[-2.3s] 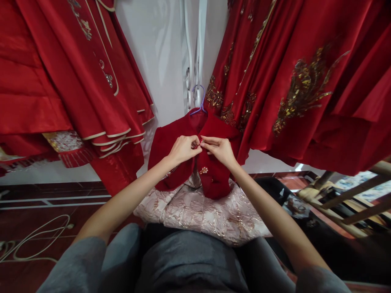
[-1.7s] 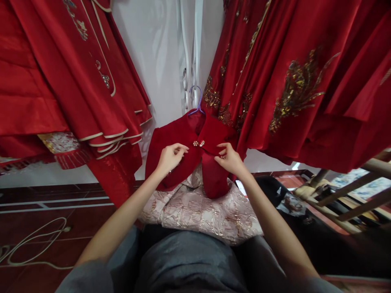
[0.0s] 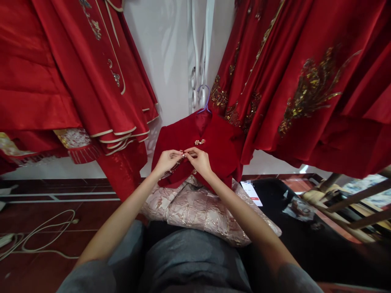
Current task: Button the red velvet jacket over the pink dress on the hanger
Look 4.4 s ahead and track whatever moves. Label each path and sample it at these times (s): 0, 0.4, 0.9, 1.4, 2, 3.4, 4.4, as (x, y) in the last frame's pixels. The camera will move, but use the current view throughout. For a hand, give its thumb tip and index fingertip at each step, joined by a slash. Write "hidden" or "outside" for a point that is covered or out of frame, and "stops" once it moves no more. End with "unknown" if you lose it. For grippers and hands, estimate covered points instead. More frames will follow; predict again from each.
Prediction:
left hand: (185, 156)/(183, 155) (168, 172)/(173, 170) (174, 183)/(178, 179) (179, 182)/(183, 179) (183, 180)/(183, 180) (184, 181)/(183, 180) (184, 155)/(184, 156)
right hand: (186, 153)/(184, 152) (200, 166)/(199, 164) (195, 184)/(195, 178) (186, 182)/(187, 177) (186, 177)/(184, 176) (188, 179)/(188, 177) (198, 182)/(195, 180)

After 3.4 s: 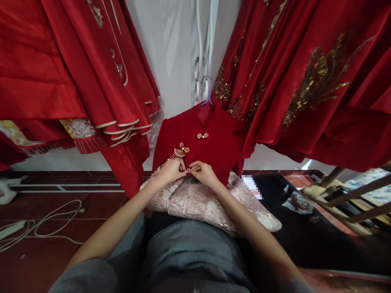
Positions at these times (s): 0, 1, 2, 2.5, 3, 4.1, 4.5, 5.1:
red velvet jacket: (199, 145) (201, 143) (210, 141) (209, 141) (205, 141) (163, 152) stops
pink brocade dress: (200, 203) (200, 203) (200, 203) (200, 203) (200, 203) (203, 182) (202, 184) (204, 190)
left hand: (186, 172)/(185, 171) (186, 147)/(186, 148) (208, 137)/(206, 136) (206, 135)/(206, 136) (186, 127)/(189, 110) (179, 119)/(179, 121) (163, 125)/(160, 129) (199, 138)/(197, 140)
right hand: (190, 171)/(189, 168) (199, 173)/(197, 171) (221, 170)/(216, 168) (214, 160)/(211, 158) (208, 118)/(218, 118) (242, 121)/(243, 122) (257, 129)/(254, 129) (244, 141)/(243, 142)

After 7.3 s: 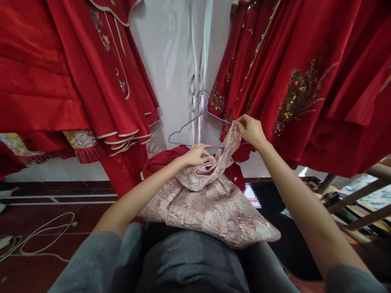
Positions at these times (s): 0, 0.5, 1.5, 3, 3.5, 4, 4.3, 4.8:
red velvet jacket: (160, 161) (160, 161) (160, 161) hidden (158, 170) stops
left hand: (212, 158)/(211, 159) (170, 133)/(167, 135) (172, 122)/(171, 121) unknown
right hand: (237, 122)/(235, 123) (235, 125)/(234, 125) (233, 126)/(232, 126) stops

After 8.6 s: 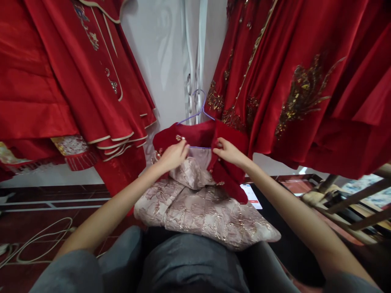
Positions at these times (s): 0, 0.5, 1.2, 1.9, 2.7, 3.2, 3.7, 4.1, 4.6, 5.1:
red velvet jacket: (200, 142) (198, 153) stops
left hand: (189, 150)/(188, 153) (198, 156)/(190, 155) (194, 146)/(187, 141) (197, 138)/(196, 135) (199, 149)/(200, 145) (200, 148)/(200, 145) (200, 148)/(202, 147) (199, 148)/(202, 146) (199, 148)/(202, 146) (201, 150)/(202, 148)
right hand: (213, 152)/(215, 148) (212, 156)/(214, 146) (211, 159)/(210, 146) (205, 155)/(203, 145) (206, 147)/(204, 145) (204, 145)/(202, 142) (201, 148)/(202, 141) (201, 148)/(201, 142) (201, 148)/(201, 143) (202, 147)/(205, 142)

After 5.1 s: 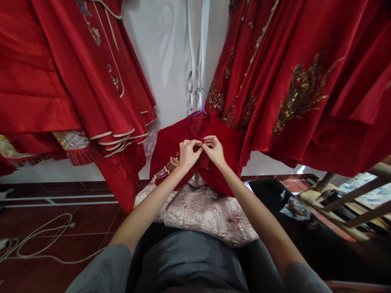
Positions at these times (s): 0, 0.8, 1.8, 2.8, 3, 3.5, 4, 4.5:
left hand: (202, 147)/(202, 145) (195, 156)/(200, 155) (177, 161)/(173, 155) (177, 154)/(177, 153) (176, 155)/(176, 152) (171, 178)/(172, 172) (178, 180)/(177, 176) (182, 181)/(180, 177)
right hand: (203, 144)/(205, 140) (215, 151)/(215, 145) (189, 162)/(189, 158) (180, 153)/(180, 151) (183, 153)/(182, 152) (201, 173)/(198, 171) (193, 185)/(195, 181) (182, 178)/(185, 176)

